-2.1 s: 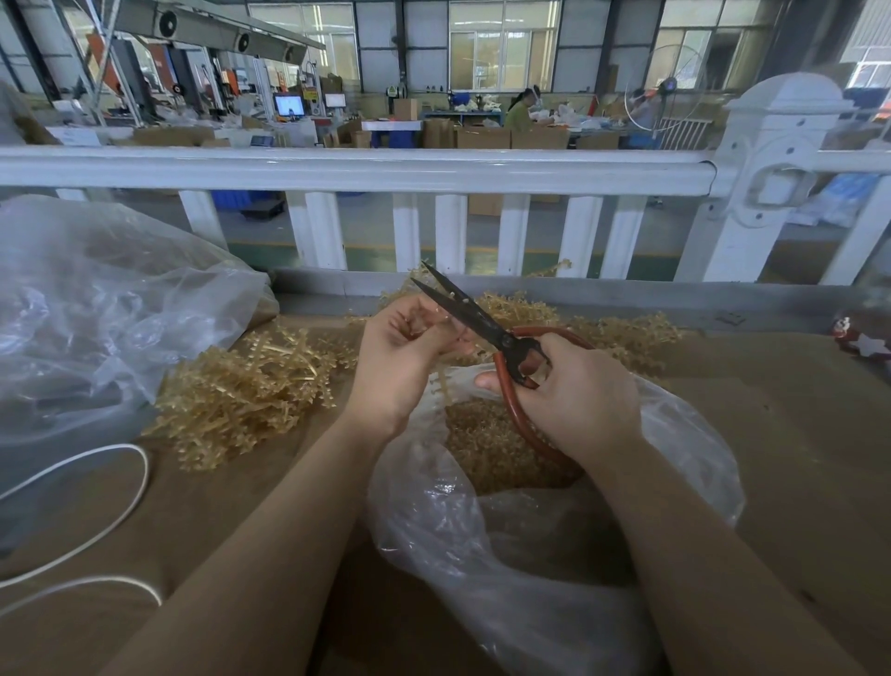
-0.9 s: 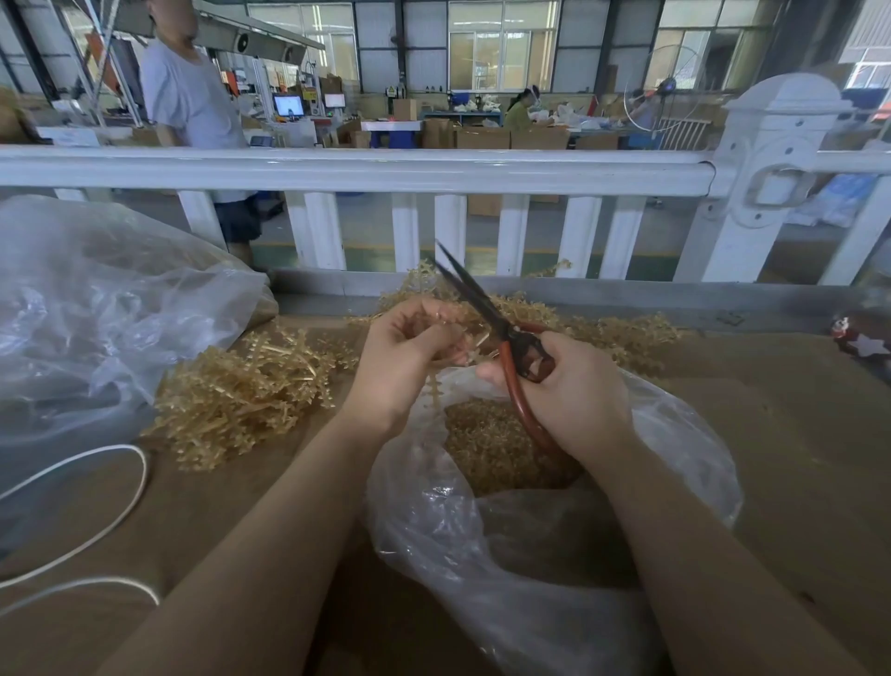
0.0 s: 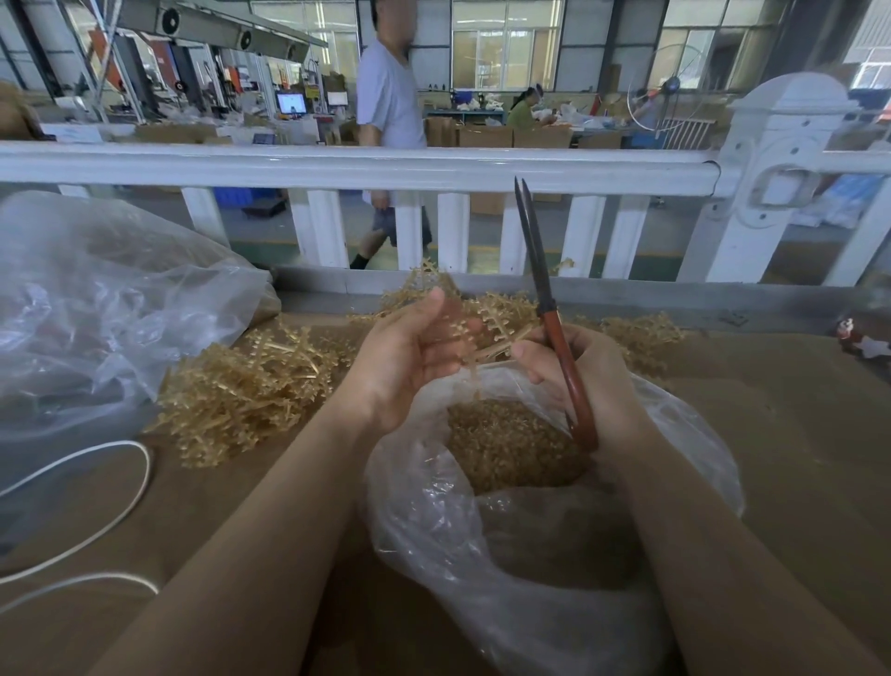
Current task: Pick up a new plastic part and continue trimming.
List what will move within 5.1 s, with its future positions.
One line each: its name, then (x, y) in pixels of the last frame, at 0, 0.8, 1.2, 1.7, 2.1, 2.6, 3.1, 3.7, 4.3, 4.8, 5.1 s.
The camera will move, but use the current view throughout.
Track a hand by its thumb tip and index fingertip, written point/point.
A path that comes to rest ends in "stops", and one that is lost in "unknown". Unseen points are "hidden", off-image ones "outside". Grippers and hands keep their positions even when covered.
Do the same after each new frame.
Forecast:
red-handled scissors: (550, 315) (552, 316) (561, 311) (586, 302) (561, 308) (550, 314) (539, 320) (512, 341) stops
gold plastic sprig: (490, 340) (492, 355) (502, 340) (501, 319) (505, 317) (487, 344) (427, 288) (414, 280) stops
left hand: (442, 290)/(464, 306) (480, 329)/(491, 342) (477, 329)/(496, 343) (475, 318)/(483, 321) (510, 337)/(506, 341) (511, 397)/(516, 384) (462, 318)/(467, 309) (456, 311)/(459, 294) (459, 314)/(460, 298) (460, 312)/(460, 296) (464, 317)/(467, 306)
right hand: (509, 346)/(516, 355) (510, 348)/(518, 357) (513, 345)/(522, 351) (543, 310)/(522, 336) (519, 336)/(518, 350) (503, 346)/(514, 357) (495, 335)/(506, 347) (469, 369)/(508, 345) (475, 370)/(517, 348) (475, 373)/(518, 348) (477, 371)/(527, 352)

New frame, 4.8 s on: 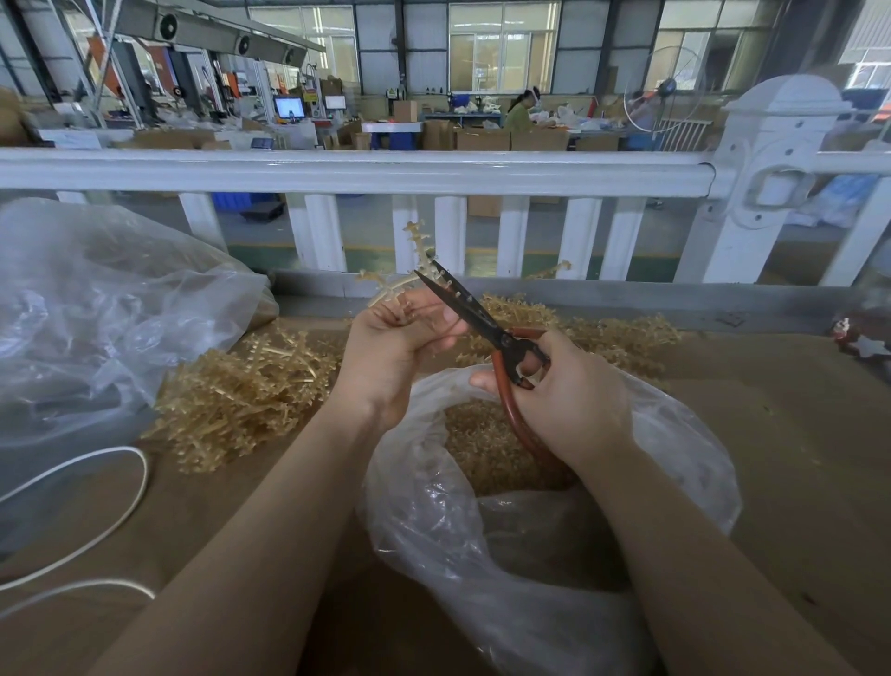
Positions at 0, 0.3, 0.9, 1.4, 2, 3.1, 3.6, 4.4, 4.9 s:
red-handled scissors: (508, 344) (510, 342) (513, 340) (510, 341) (508, 341) (542, 312) (539, 313) (510, 342) (507, 347)
gold plastic sprig: (408, 277) (412, 279) (400, 274) (433, 285) (434, 287) (471, 314) (494, 320) (448, 315) (446, 313)
left hand: (455, 315)/(455, 300) (460, 320)/(462, 309) (444, 309)/(447, 297) (472, 333)/(471, 323) (476, 334)/(478, 321) (499, 351)/(492, 337) (481, 337)/(459, 294) (455, 314)/(463, 322) (455, 324)/(464, 329)
right hand: (471, 376)/(515, 351) (473, 374)/(524, 355) (474, 370)/(520, 341) (473, 372)/(521, 350) (469, 371)/(520, 354) (503, 334)/(503, 345) (503, 341)/(508, 348) (473, 364)/(508, 348) (468, 373)/(507, 352)

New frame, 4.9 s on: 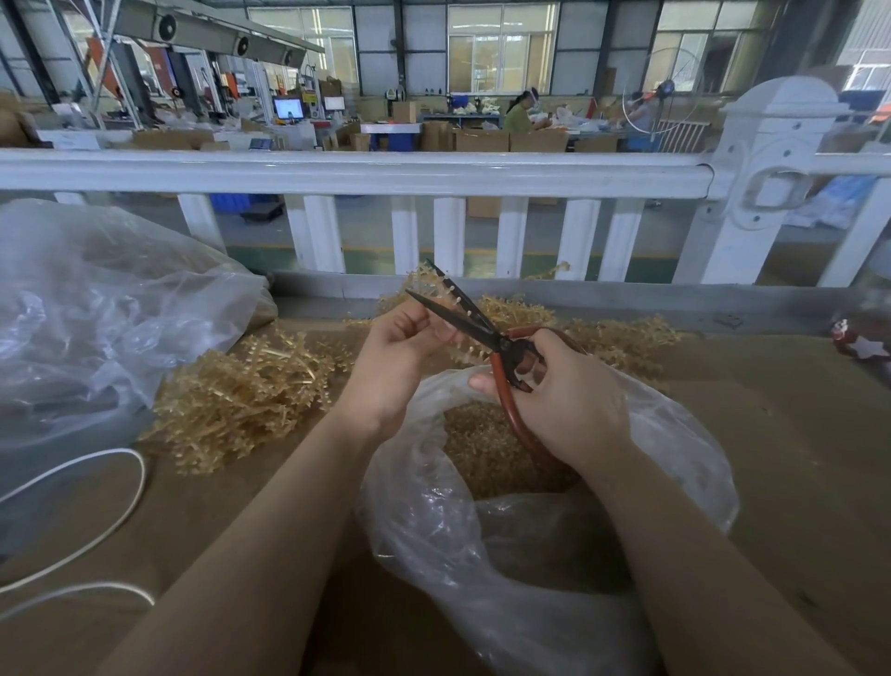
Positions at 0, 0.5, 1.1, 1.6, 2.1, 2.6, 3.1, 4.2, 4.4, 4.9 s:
red-handled scissors: (507, 347) (509, 343) (510, 344) (508, 345) (509, 347) (508, 347) (508, 345) (512, 339) (504, 346) (570, 305)
gold plastic sprig: (445, 314) (445, 308) (448, 315) (444, 311) (447, 325) (449, 327) (448, 328) (448, 344) (455, 355) (506, 319)
left hand: (455, 325)/(463, 329) (447, 306)/(462, 314) (460, 326)/(469, 317) (467, 328)/(471, 325) (446, 309)/(462, 311) (442, 311)/(461, 320) (452, 318)/(473, 326) (441, 319)/(453, 333) (451, 324)/(453, 346) (471, 313)/(484, 333)
right hand: (467, 373)/(506, 353) (470, 370)/(506, 350) (471, 372)/(515, 354) (472, 374)/(515, 359) (471, 371)/(510, 355) (467, 371)/(504, 350) (470, 374)/(515, 366) (470, 361)/(502, 366) (470, 374)/(487, 378) (521, 332)/(522, 338)

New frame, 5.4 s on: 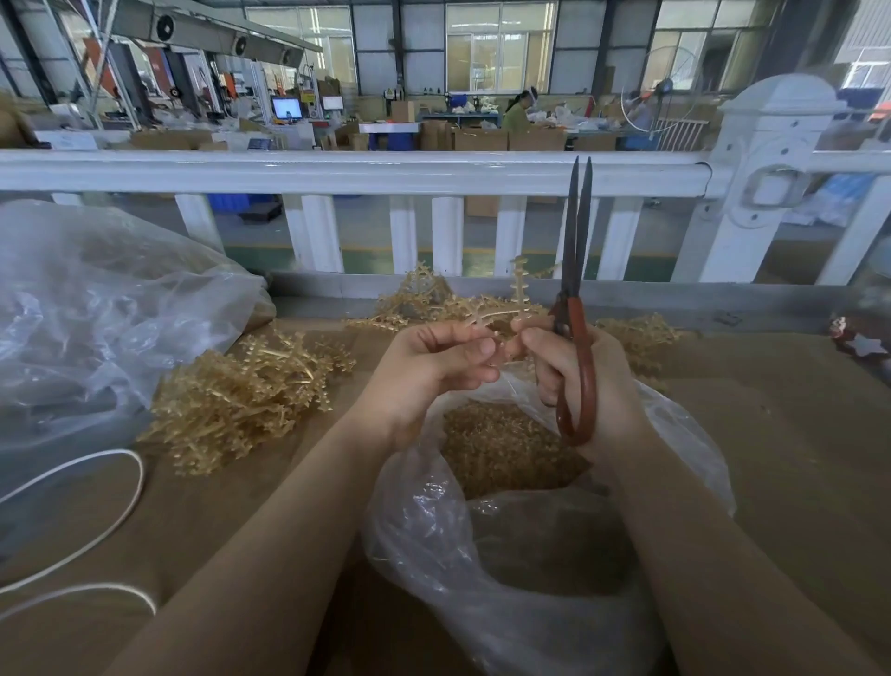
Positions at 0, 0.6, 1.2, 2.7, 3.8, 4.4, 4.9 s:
red-handled scissors: (571, 302) (575, 299) (509, 340) (507, 341) (512, 339) (515, 332) (529, 317)
gold plastic sprig: (505, 314) (491, 306) (455, 279) (438, 279) (446, 285) (462, 289) (504, 320)
left hand: (496, 350)/(496, 345) (481, 346)/(483, 322) (453, 318)/(447, 296) (458, 322)/(452, 307) (465, 328)/(466, 317) (470, 333)/(465, 318) (493, 366)/(492, 341)
right hand: (524, 333)/(514, 329) (527, 319)/(520, 324) (463, 370)/(507, 348) (466, 372)/(514, 353) (470, 369)/(515, 351) (474, 355)/(506, 353) (490, 348)/(498, 354)

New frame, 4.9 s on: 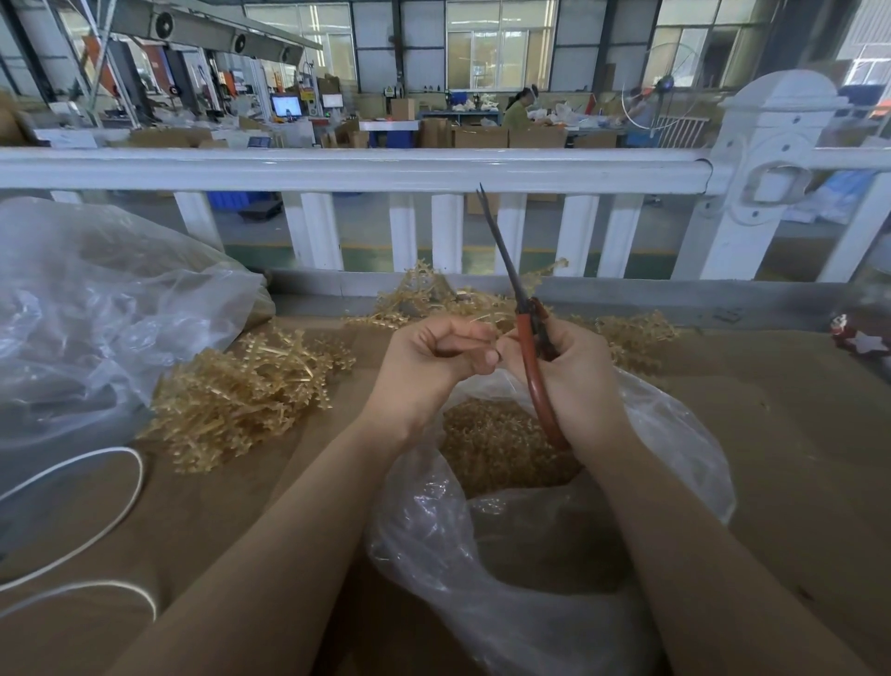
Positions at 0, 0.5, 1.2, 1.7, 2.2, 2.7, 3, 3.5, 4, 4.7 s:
red-handled scissors: (528, 315) (523, 319) (506, 335) (505, 340) (505, 341) (508, 330) (514, 323) (505, 332) (506, 340) (509, 343)
gold plastic sprig: (503, 318) (501, 326) (458, 295) (455, 297) (455, 298) (469, 311) (490, 315) (491, 318) (472, 305) (474, 305)
left hand: (492, 364)/(491, 339) (490, 354)/(497, 344) (457, 312)/(462, 316) (454, 312)/(465, 311) (452, 308)/(462, 314) (463, 320)/(470, 329) (478, 331)/(480, 335) (470, 319)/(472, 330) (452, 318)/(463, 320) (450, 316)/(457, 320)
right hand: (489, 346)/(497, 352) (490, 346)/(500, 345) (463, 363)/(510, 345) (470, 372)/(514, 352) (470, 374)/(521, 368) (479, 347)/(501, 370) (489, 348)/(497, 362) (477, 355)/(488, 366) (466, 364)/(507, 350) (475, 366)/(521, 360)

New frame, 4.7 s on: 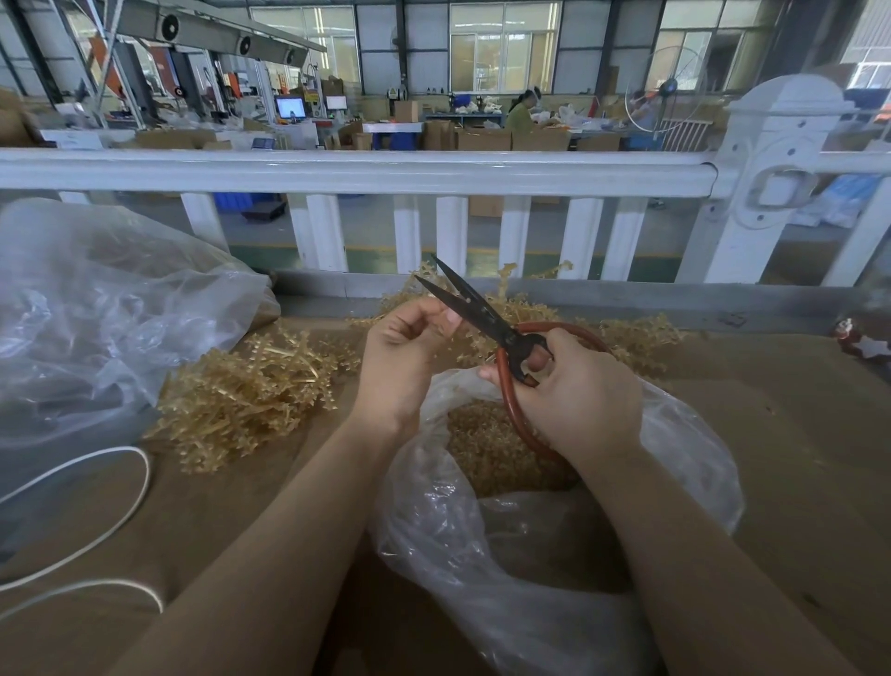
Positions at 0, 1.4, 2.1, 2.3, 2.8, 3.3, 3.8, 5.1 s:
red-handled scissors: (515, 344) (515, 344) (514, 343) (514, 344) (516, 344) (559, 318) (558, 317) (538, 324)
left hand: (457, 317)/(464, 321) (452, 317)/(466, 305) (460, 322)/(470, 310) (462, 322)/(472, 307) (464, 318)/(470, 311) (431, 300)/(439, 294) (458, 307)/(462, 302) (255, 319)/(261, 326)
right hand: (482, 368)/(526, 362) (482, 365)/(524, 358) (483, 367)/(522, 357) (484, 367)/(525, 358) (479, 368)/(530, 369) (523, 330)/(538, 336) (515, 327)/(540, 355) (509, 343)/(518, 355)

